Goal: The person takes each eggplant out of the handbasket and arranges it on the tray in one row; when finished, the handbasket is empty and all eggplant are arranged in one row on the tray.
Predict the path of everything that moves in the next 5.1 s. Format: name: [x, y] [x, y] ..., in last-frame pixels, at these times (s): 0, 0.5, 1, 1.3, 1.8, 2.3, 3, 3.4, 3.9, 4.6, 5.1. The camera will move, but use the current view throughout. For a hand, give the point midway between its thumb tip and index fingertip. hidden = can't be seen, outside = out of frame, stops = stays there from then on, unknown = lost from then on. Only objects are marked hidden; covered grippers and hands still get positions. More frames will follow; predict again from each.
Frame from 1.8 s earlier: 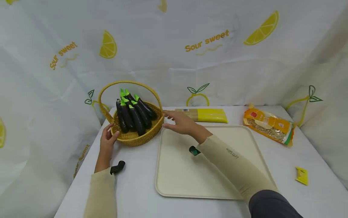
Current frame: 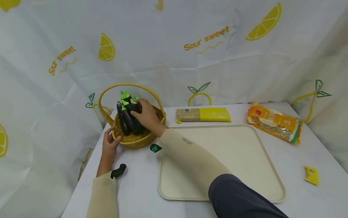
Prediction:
dark eggplant with green stem: [139, 117] [144, 125] [165, 137] [168, 143] [169, 144] [166, 144] [166, 147] stops
dark eggplant with green stem: [136, 116] [136, 116] [136, 116] [136, 116] [136, 116] [136, 116] [140, 113] [140, 114] [140, 114] [154, 124] [177, 128]
right hand: [137, 106] [145, 110] [168, 123] [170, 129] [171, 130] [169, 127] [140, 109] [139, 107] [140, 106] [152, 107] [178, 112]

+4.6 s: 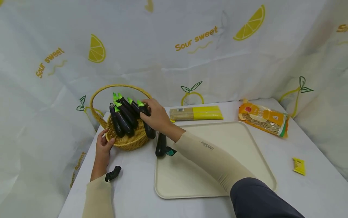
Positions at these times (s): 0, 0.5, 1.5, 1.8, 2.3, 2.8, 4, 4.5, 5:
dark eggplant with green stem: [147, 122] [171, 126] [171, 141] [167, 146] stops
dark eggplant with green stem: [128, 115] [128, 115] [128, 115] [128, 115] [126, 114] [125, 110] [131, 111] [150, 118] [176, 125]
right hand: [145, 107] [172, 112] [173, 127] [163, 123] [133, 117] [125, 108] [133, 105] [152, 109] [179, 117]

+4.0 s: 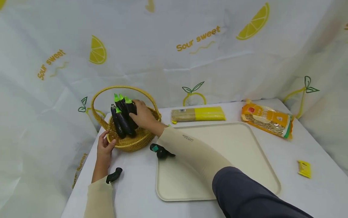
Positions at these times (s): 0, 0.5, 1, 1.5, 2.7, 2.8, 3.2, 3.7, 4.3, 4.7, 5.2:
dark eggplant with green stem: [133, 113] [151, 120] [176, 128] [181, 142] [174, 152] stops
dark eggplant with green stem: [125, 124] [125, 124] [125, 124] [125, 124] [125, 124] [125, 124] [125, 124] [125, 124] [128, 122] [134, 121] [158, 121]
right hand: [135, 107] [154, 110] [181, 118] [184, 130] [145, 121] [140, 120] [125, 117] [123, 115] [126, 111] [133, 108] [157, 109]

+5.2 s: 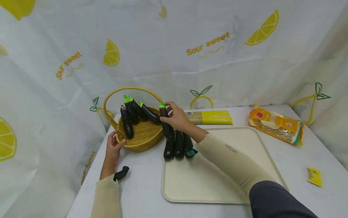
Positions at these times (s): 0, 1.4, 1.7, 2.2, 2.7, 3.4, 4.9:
dark eggplant with green stem: [166, 122] [198, 143] [202, 143] [192, 130] stops
dark eggplant with green stem: [151, 113] [151, 113] [151, 113] [151, 113] [144, 108] [146, 110] [144, 115]
right hand: [165, 111] [198, 131] [197, 126] [170, 122] [143, 113] [147, 107] [141, 108]

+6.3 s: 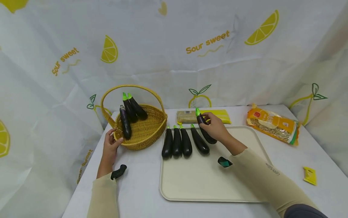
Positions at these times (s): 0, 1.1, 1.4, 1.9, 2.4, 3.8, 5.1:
dark eggplant with green stem: [206, 128] [207, 143] [208, 144] [207, 147] stops
dark eggplant with purple stem: [125, 123] [125, 123] [125, 123] [125, 123] [125, 123] [125, 131] [150, 117]
right hand: [205, 120] [203, 133] [204, 129] [166, 124] [137, 116] [122, 121] [145, 101]

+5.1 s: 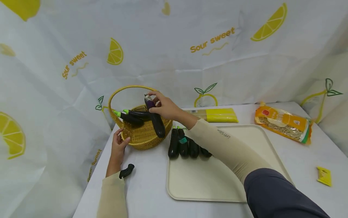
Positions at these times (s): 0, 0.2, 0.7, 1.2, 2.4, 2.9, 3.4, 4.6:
dark eggplant with purple stem: [155, 117] [171, 119] [213, 126] [222, 141] [220, 136] stops
right hand: [151, 101] [171, 103] [214, 110] [222, 125] [212, 122] [161, 120] [139, 108] [141, 107]

